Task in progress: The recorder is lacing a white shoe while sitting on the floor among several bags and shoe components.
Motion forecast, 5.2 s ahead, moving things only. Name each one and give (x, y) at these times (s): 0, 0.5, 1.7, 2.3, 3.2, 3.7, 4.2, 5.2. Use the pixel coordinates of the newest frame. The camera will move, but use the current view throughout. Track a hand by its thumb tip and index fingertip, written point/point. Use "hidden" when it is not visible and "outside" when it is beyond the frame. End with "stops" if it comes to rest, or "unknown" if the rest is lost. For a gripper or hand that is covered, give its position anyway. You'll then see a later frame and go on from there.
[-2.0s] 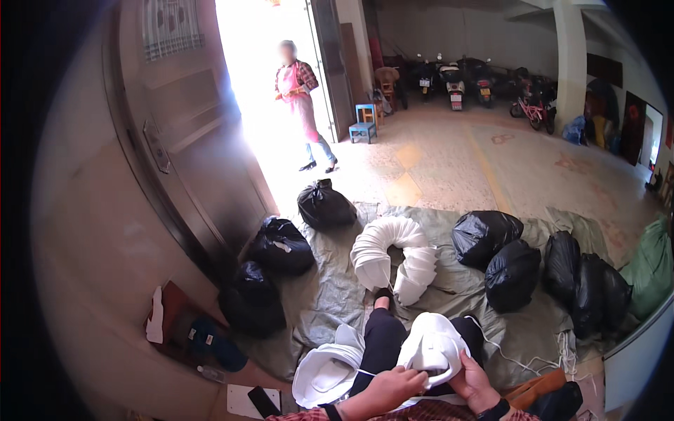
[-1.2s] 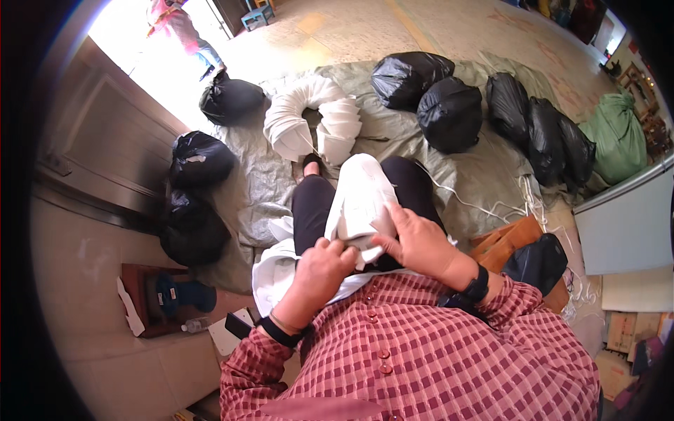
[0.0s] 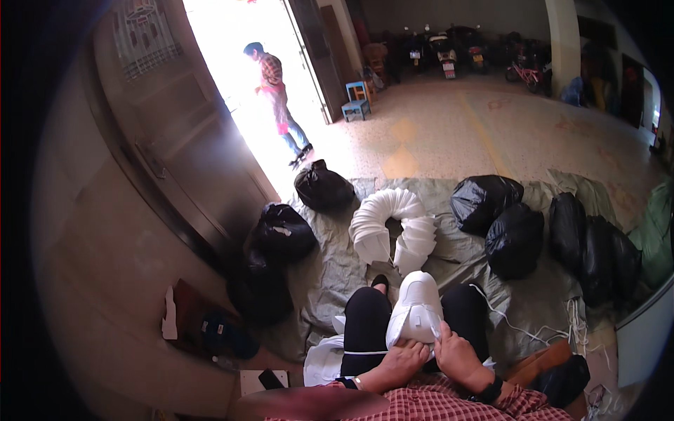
flat white shoelace: hidden hidden (467, 364) (479, 348) (430, 255) (418, 281) (428, 283) (429, 285)
left hand: (421, 359)/(423, 351) (401, 348)/(390, 323) (443, 372)/(443, 367) (460, 360)/(461, 358) (287, 240)/(290, 229) (380, 329)/(384, 317) (377, 326)/(375, 317) (400, 318)/(400, 313)
right hand: (433, 343)/(443, 323) (436, 343)/(445, 321) (484, 324)/(478, 320) (493, 337)/(479, 344) (611, 227)/(608, 220) (443, 317)/(442, 311) (440, 313)/(438, 309) (433, 316)/(430, 310)

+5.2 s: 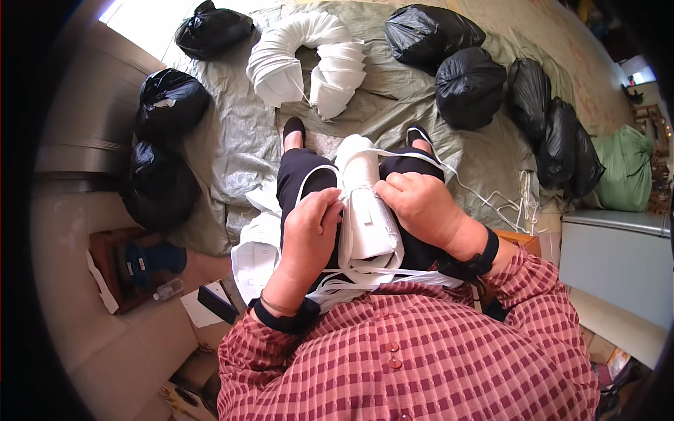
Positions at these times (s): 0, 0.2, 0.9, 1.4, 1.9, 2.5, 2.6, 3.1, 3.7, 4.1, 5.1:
flat white shoelace: (379, 153) (380, 151) (383, 149) (386, 148) (388, 148) (385, 150) (383, 150) (384, 149) (383, 146) (384, 147) (363, 186)
left hand: (338, 207)/(337, 199) (339, 201)/(341, 196) (351, 193)/(348, 191) (373, 200)/(364, 192) (365, 201)/(369, 186) (348, 208)/(333, 209) (348, 199)/(333, 201) (346, 206)/(337, 200) (351, 201)/(343, 194) (349, 203)/(345, 204) (307, 183)/(316, 184)
right hand: (388, 201)/(383, 191) (391, 203)/(385, 189) (395, 204)/(395, 189) (391, 198)/(394, 190) (383, 196)/(381, 178) (374, 222)/(362, 213) (373, 221)/(362, 212) (364, 221)/(364, 212) (366, 210)/(365, 196) (364, 204)/(361, 190) (374, 267)/(359, 261)

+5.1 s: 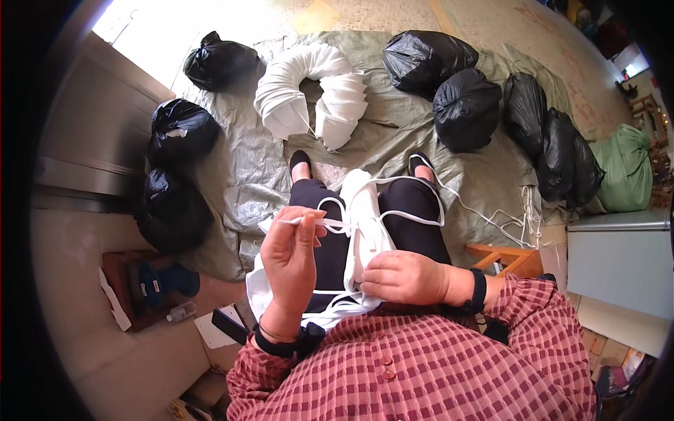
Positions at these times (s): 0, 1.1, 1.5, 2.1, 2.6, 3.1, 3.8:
white shoe upper: (364, 229) (375, 246) (375, 246) (370, 243) (363, 237) (367, 227) (369, 227)
flat white shoelace: (363, 219) (389, 213) (238, 232) (221, 162) (333, 272) (361, 226) (363, 227)
left hand: (314, 219)/(322, 218) (371, 222)/(378, 210) (380, 286)/(391, 285) unknown
right hand: (378, 290)/(364, 285) (395, 230)/(396, 227) (291, 232)/(275, 225) (351, 240)/(347, 186) (359, 298)/(361, 288) (386, 225)/(385, 218) (391, 216)/(391, 209)

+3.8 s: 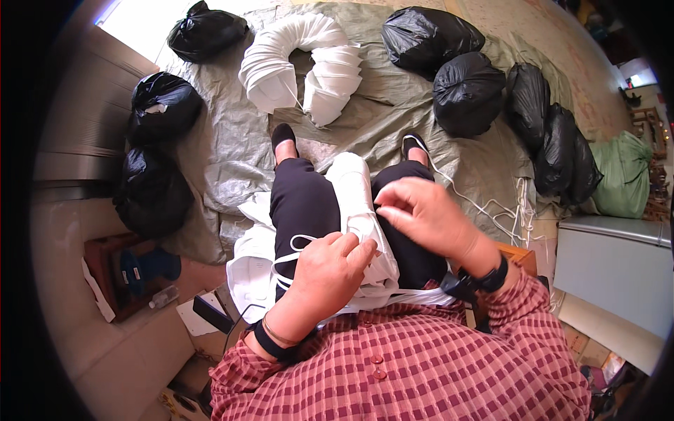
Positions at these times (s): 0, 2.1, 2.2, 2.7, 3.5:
flat white shoelace: (353, 218) (313, 251) (315, 252) (401, 210) (352, 217)
left hand: (353, 261)/(371, 244) (366, 290)/(362, 284) (377, 295)/(373, 288) (290, 226)/(275, 196) (134, 244)/(138, 249)
right hand: (386, 207)/(386, 199) (371, 221)/(373, 201) (372, 229)/(373, 206) (410, 156)/(382, 190) (565, 178)/(563, 182)

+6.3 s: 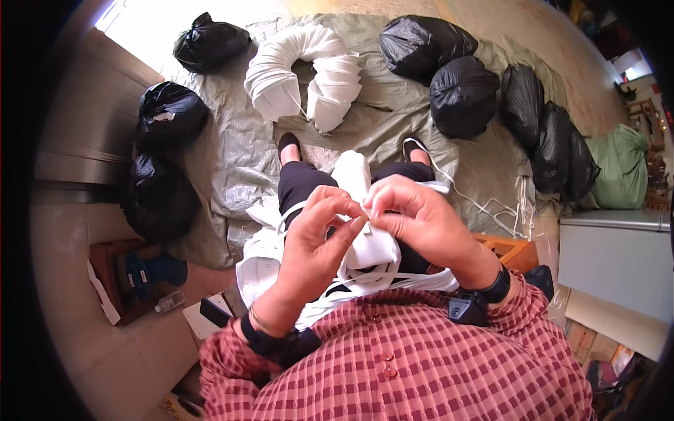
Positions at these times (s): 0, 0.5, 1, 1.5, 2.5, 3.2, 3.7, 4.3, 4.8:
flat white shoelace: (363, 210) (356, 205) (318, 232) (261, 309) (342, 243) (377, 207) (362, 217) stops
left hand: (360, 221)/(360, 214) (362, 218)/(358, 210) (233, 254)/(233, 248) (68, 284)/(60, 258) (345, 212)/(336, 212) (279, 235)/(292, 248) (114, 235)/(121, 230) (327, 239)/(335, 233) (329, 234)/(331, 234)
right hand: (371, 220)/(374, 218) (366, 213)/(365, 198) (360, 234)/(353, 172) (353, 270)/(348, 264) (351, 315)/(350, 312) (602, 136)/(597, 136) (525, 152)/(517, 147) (392, 221)/(388, 217) (389, 229)/(384, 223)

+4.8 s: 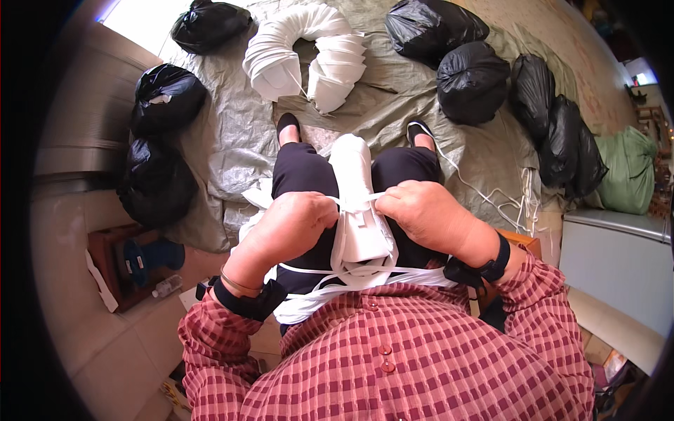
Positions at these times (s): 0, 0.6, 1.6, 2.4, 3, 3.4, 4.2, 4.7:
flat white shoelace: (358, 202) (360, 199) (364, 199) (358, 195) (359, 197) (373, 195) (357, 197) (364, 210)
left hand: (327, 220)/(329, 220) (346, 224)/(334, 215) (352, 229)/(354, 218) (347, 228)/(350, 219) (351, 223)/(353, 212) (363, 203)/(363, 197) (285, 58)/(289, 57) (349, 232)/(351, 217)
right hand: (391, 216)/(386, 210) (396, 224)/(394, 198) (416, 189)/(405, 181) (380, 221)/(375, 201) (376, 222)/(373, 205) (401, 227)/(386, 207) (383, 222)/(371, 210) (376, 215)/(367, 203)

